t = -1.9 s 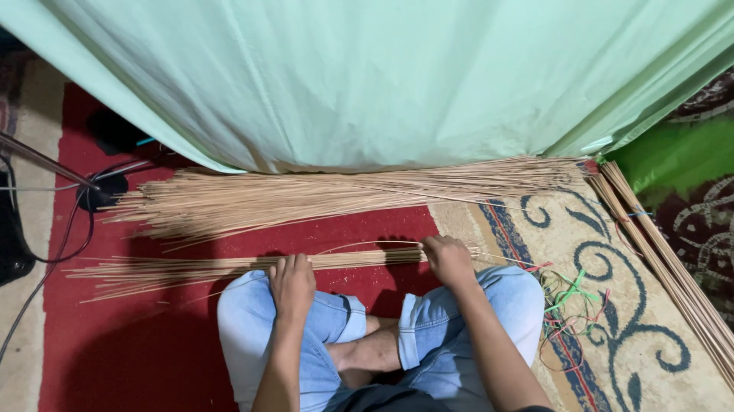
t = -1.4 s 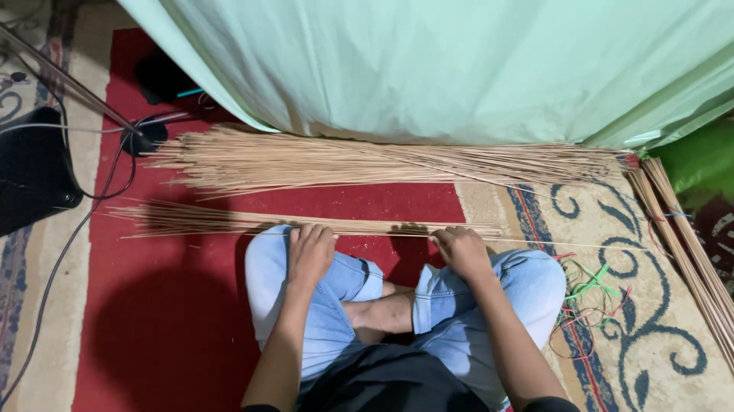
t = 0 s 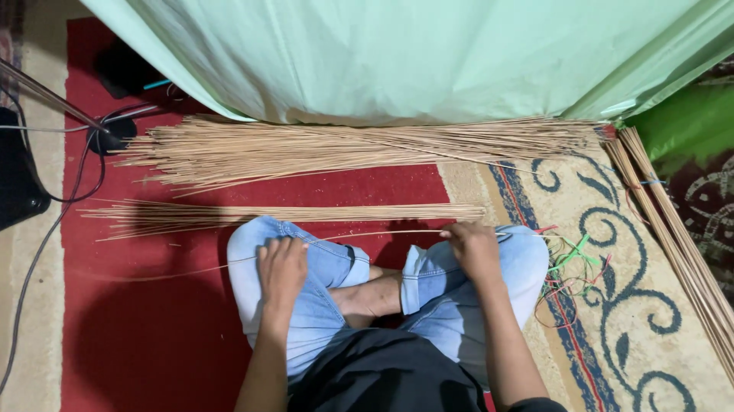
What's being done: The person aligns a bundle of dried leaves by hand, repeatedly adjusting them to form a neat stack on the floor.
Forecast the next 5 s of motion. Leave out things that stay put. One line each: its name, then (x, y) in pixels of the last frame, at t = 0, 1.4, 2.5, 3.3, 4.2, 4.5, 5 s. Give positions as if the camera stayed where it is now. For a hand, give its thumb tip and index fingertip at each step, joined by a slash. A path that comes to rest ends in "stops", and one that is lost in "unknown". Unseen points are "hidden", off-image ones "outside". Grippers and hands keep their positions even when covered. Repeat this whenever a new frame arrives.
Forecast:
single thin dried leaf stick: (307, 243) (310, 263) (339, 257) (281, 240) hidden hidden hidden
left hand: (307, 243)/(299, 252) (335, 262)/(326, 266) (336, 258)/(327, 266) (331, 235)/(322, 240) (308, 209)/(303, 211) (309, 209)/(304, 210) (328, 211)/(325, 202)
right hand: (446, 236)/(444, 232) (420, 252)/(412, 251) (411, 243)/(414, 241) (420, 226)/(414, 225) (434, 206)/(435, 204) (435, 206)/(438, 203) (428, 226)/(431, 203)

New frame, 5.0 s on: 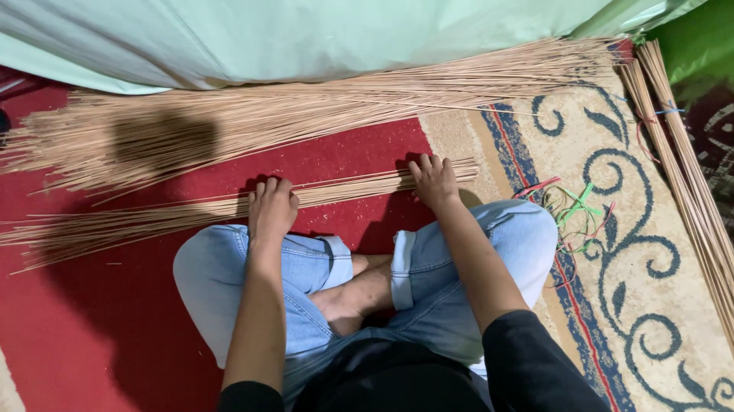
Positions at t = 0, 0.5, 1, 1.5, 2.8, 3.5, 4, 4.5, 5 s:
small bundle of dried leaf sticks: (235, 206) (240, 208) (226, 212) (196, 241) (205, 263) (179, 259) (195, 261) (198, 264) (197, 274)
left hand: (295, 198)/(289, 187) (298, 209)/(291, 195) (306, 223)/(297, 196) (255, 218)/(236, 236) (283, 231)/(270, 248) (271, 219)/(260, 233) (283, 224)/(268, 240) (291, 238)/(278, 244) (311, 266)/(283, 229)
right hand: (414, 194)/(416, 168) (408, 182)/(407, 181) (404, 188)/(401, 176) (523, 150)/(494, 130) (511, 154)/(467, 145) (441, 175)/(437, 181) (512, 165)/(491, 153) (506, 157)/(493, 152) (528, 160)/(501, 168)

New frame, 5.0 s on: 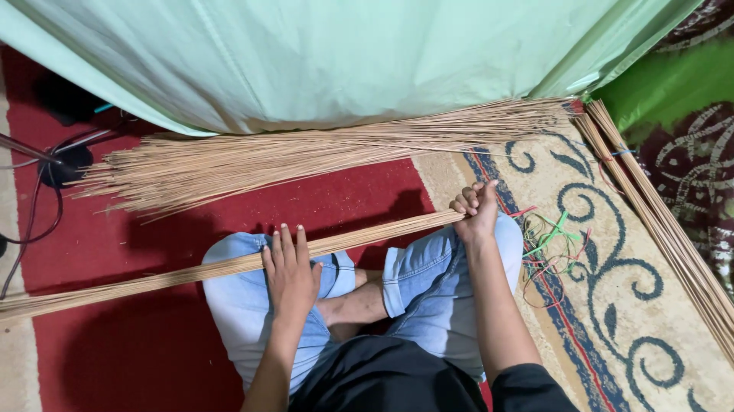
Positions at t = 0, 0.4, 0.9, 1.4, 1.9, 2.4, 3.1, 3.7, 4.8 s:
small bundle of dried leaf sticks: (227, 267) (231, 266) (237, 258) (238, 266) (235, 271) (217, 246) (261, 220) (262, 221) (267, 215)
left hand: (321, 265)/(300, 228) (316, 265)/(303, 231) (294, 239)/(284, 246) (294, 256)/(288, 252) (301, 245)/(296, 253) (303, 222)/(296, 229) (304, 221)/(299, 217) (307, 221)/(302, 215) (308, 215)/(309, 211)
right hand: (497, 178)/(476, 185) (505, 182)/(485, 191) (505, 181)/(485, 174) (489, 181)/(474, 175) (451, 190)/(431, 197) (389, 227)/(396, 207) (410, 207)/(412, 200) (414, 203)/(411, 195) (413, 202)/(411, 192)

